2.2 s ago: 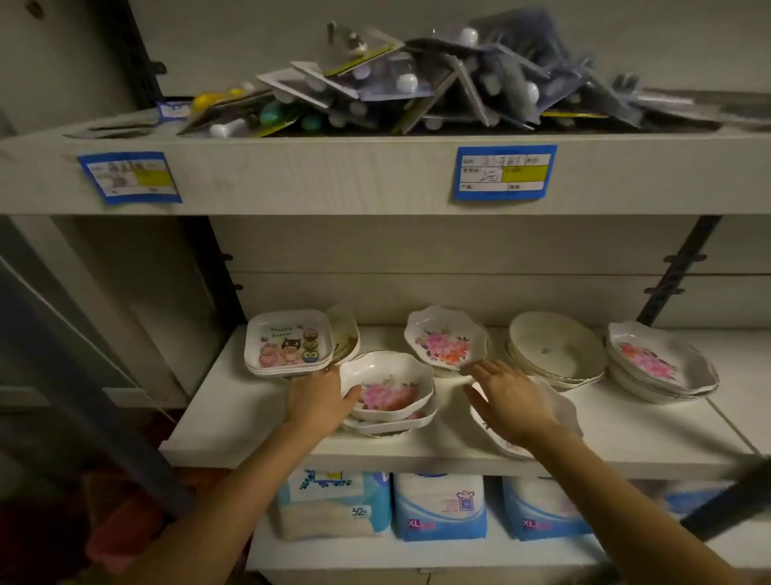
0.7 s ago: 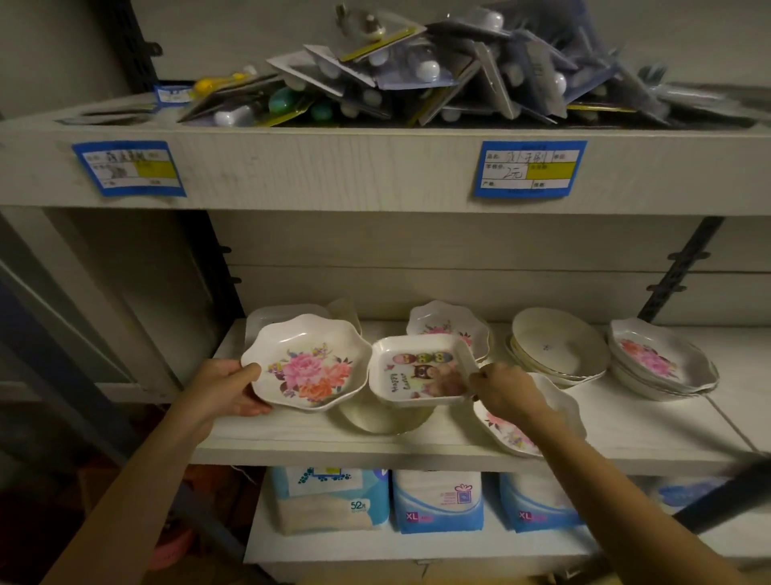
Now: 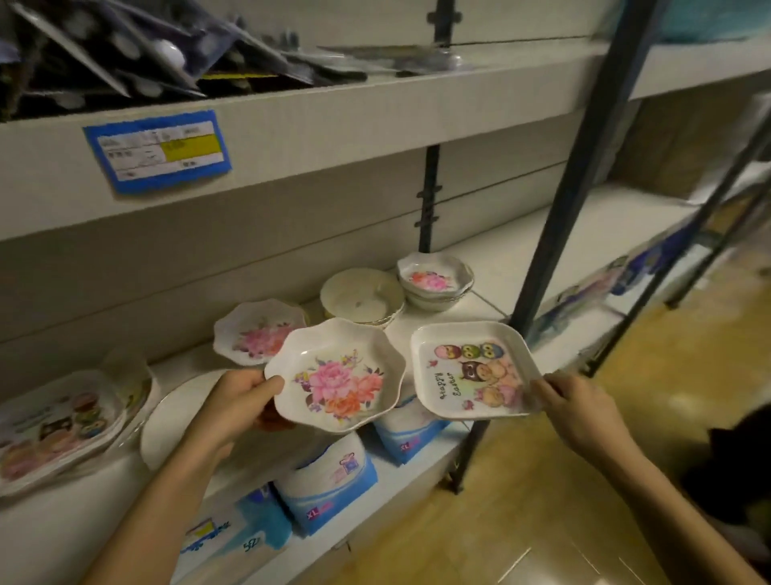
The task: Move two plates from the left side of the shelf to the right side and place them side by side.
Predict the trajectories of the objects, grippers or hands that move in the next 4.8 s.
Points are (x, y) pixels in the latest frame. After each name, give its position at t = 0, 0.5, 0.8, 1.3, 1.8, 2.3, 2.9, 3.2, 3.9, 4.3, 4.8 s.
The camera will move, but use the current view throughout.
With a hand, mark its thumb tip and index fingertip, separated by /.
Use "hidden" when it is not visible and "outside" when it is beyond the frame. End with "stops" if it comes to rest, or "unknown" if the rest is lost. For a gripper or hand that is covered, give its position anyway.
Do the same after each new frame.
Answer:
scalloped floral plate: (336, 375) (513, 342) (583, 322) (618, 276) (592, 244) (551, 232) (526, 235) stops
square Easter owl plate: (476, 369) (662, 345) (710, 318) (710, 258) (659, 217) (582, 223) (546, 231) (548, 229) (555, 221) stops
left hand: (282, 383)/(295, 389) (471, 342)/(481, 351) (547, 324)/(564, 329) (595, 278)/(606, 283) (580, 252)/(584, 255) (544, 243)/(544, 247) (521, 243)/(514, 249) (516, 243)/(505, 251) (552, 231)/(542, 239) (597, 268)/(597, 275) (578, 357)/(577, 366)
right hand: (526, 376)/(520, 400) (721, 355)/(717, 376) outside/(757, 340) (757, 256)/(749, 273) (695, 208)/(691, 221) (614, 207)/(619, 221) (579, 213)/(579, 227) (586, 213)/(584, 222) (594, 199)/(586, 207) (598, 226)/(588, 235) (603, 295)/(592, 303)

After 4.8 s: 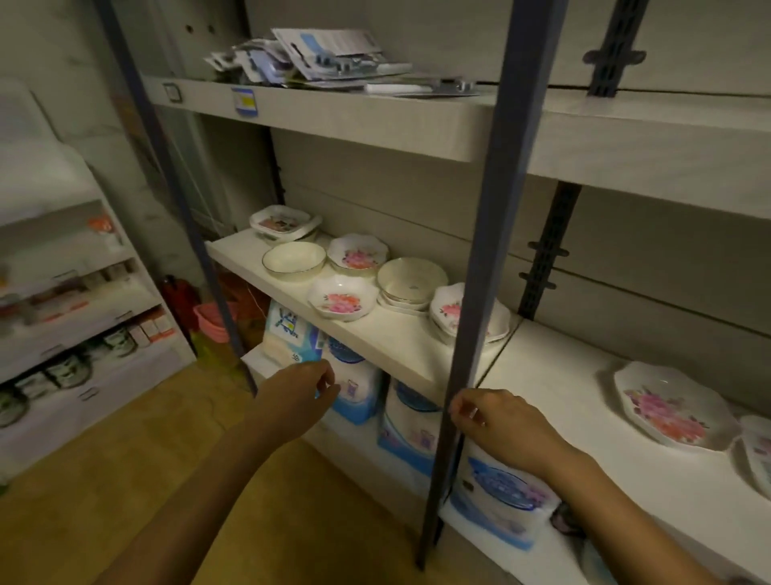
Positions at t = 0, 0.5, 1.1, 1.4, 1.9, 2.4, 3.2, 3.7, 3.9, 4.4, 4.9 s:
round cream dish: (294, 259) (294, 259) (294, 259) (294, 259) (294, 259) (282, 245) (360, 320) (468, 440) (522, 460) (653, 464) (641, 419)
scalloped floral plate: (342, 298) (342, 298) (342, 298) (342, 298) (331, 273) (330, 278) (366, 412) outside outside outside outside
left hand: (341, 379)/(334, 382) (272, 315)/(269, 318) (252, 257)/(248, 260) (248, 249)/(241, 250) (271, 253)/(268, 260) (257, 242)/(265, 245) (333, 289)/(336, 295) (423, 385)/(425, 397) (471, 402)/(470, 414) (591, 415)/(600, 421) (581, 404)/(584, 409)
right hand: (450, 408)/(447, 411) (361, 332)/(363, 333) (358, 293)/(368, 317) (351, 309)/(360, 321) (349, 297)/(337, 298) (348, 293)/(342, 303) (385, 472)/(360, 482) outside outside outside outside

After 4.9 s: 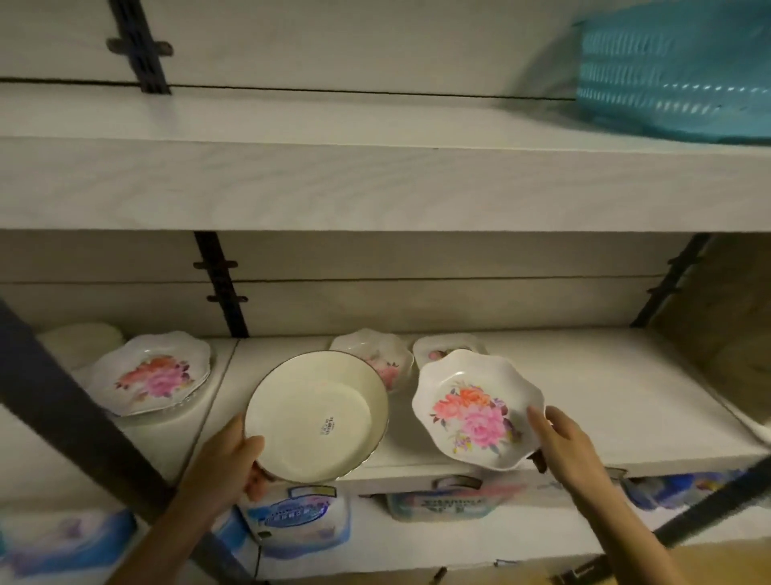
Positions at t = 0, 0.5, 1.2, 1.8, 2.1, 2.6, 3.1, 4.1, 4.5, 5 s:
round cream dish: (317, 416) (247, 408) (262, 376) (269, 365) stops
scalloped floral plate: (478, 409) (376, 353) (367, 363) stops
left hand: (262, 436)/(265, 440) (193, 433)/(198, 433) (218, 400)/(225, 404) (235, 383)/(231, 396) (246, 393)/(246, 405) (135, 519)/(139, 532) outside outside outside outside
right hand: (524, 405)/(523, 432) (405, 349)/(410, 367) (407, 351)/(424, 346) (423, 360)/(421, 362) (396, 368)/(391, 367) (296, 447)/(287, 443) outside/(34, 569) outside outside outside

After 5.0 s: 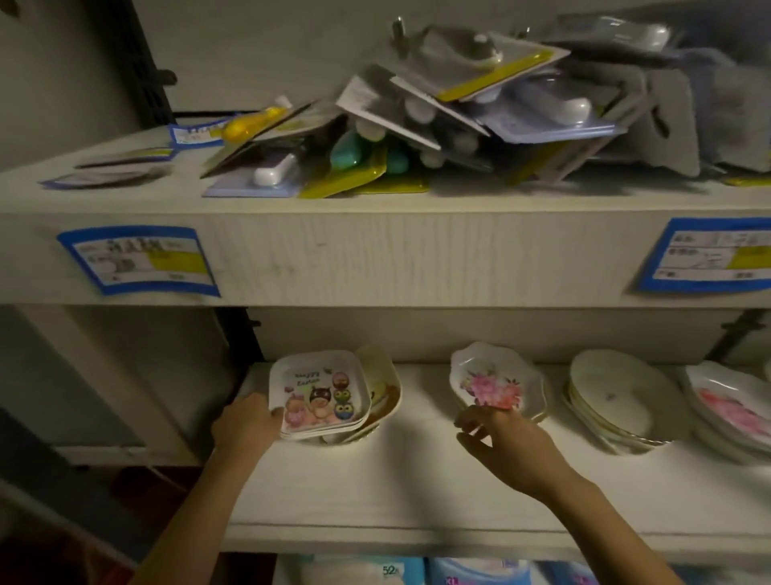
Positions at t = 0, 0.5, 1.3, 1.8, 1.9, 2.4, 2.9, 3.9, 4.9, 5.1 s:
square Easter owl plate: (318, 391) (313, 397) (261, 382) (283, 374) (290, 374) (307, 375) (414, 389) outside outside outside
square plate with Chinese writing: (381, 386) (381, 386) (378, 378) (394, 366) (394, 366) (411, 372) (539, 433) outside outside outside
left hand: (282, 399)/(264, 412) (271, 399)/(259, 419) (210, 398)/(225, 409) (230, 390)/(246, 400) (237, 389)/(252, 398) (254, 388)/(268, 399) (366, 386)/(380, 399) outside outside outside
right hand: (455, 429)/(449, 419) (439, 419)/(435, 413) (402, 379)/(405, 380) (426, 363)/(425, 358) (428, 361)/(426, 369) (445, 357)/(445, 373) (601, 438)/(599, 448) outside outside outside

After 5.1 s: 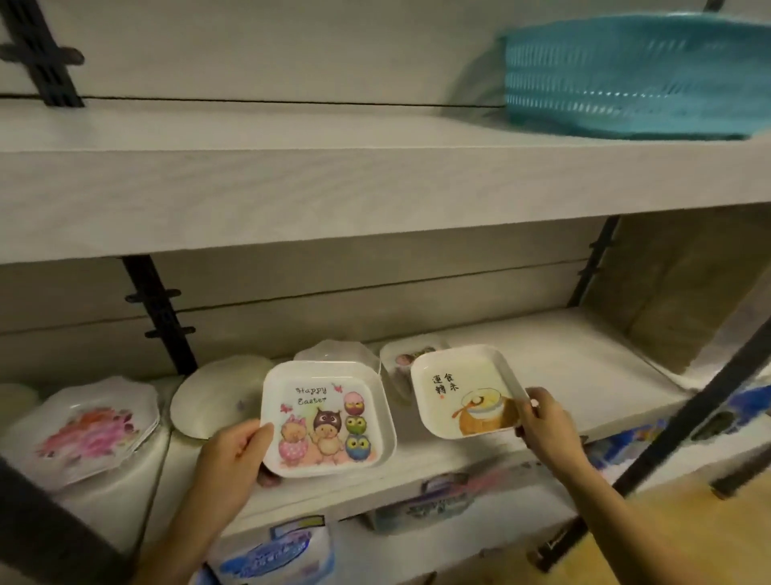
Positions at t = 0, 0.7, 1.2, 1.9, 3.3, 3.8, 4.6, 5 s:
square Easter owl plate: (328, 419) (337, 375) (396, 349) (425, 357) stops
square plate with Chinese writing: (467, 391) (436, 360) (445, 368) hidden hidden hidden hidden hidden
left hand: (274, 428)/(291, 443) (296, 392)/(317, 399) (363, 361)/(381, 377) (402, 356)/(383, 369) outside outside outside outside
right hand: (515, 395)/(514, 396) (467, 360)/(476, 361) (483, 349)/(482, 343) (511, 355)/(503, 354) outside outside outside outside

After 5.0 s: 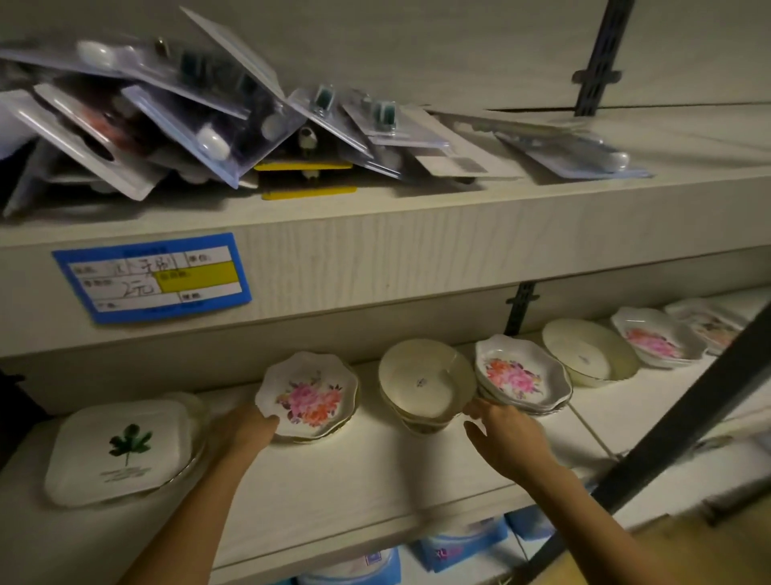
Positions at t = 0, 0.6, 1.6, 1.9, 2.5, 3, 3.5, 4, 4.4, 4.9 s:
scalloped floral plate: (307, 394) (286, 396) (339, 413) (407, 462) (675, 534) outside outside (765, 422) (760, 420) (757, 410)
round cream dish: (426, 380) (427, 379) (492, 412) (593, 512) outside outside outside (707, 321) (619, 340) (627, 339)
left hand: (272, 415)/(260, 417) (237, 414)/(236, 438) (284, 428)/(270, 462) (347, 463)/(335, 501) (611, 528)/(621, 570) outside (750, 454)/outside (740, 443)/outside (733, 443)/outside (735, 440)/outside
right hand: (462, 416)/(458, 402) (463, 397)/(467, 407) (545, 432)/(546, 464) (671, 553)/outside outside outside outside (721, 331)/(740, 345) (630, 349)/(641, 363) (684, 349)/(673, 356)

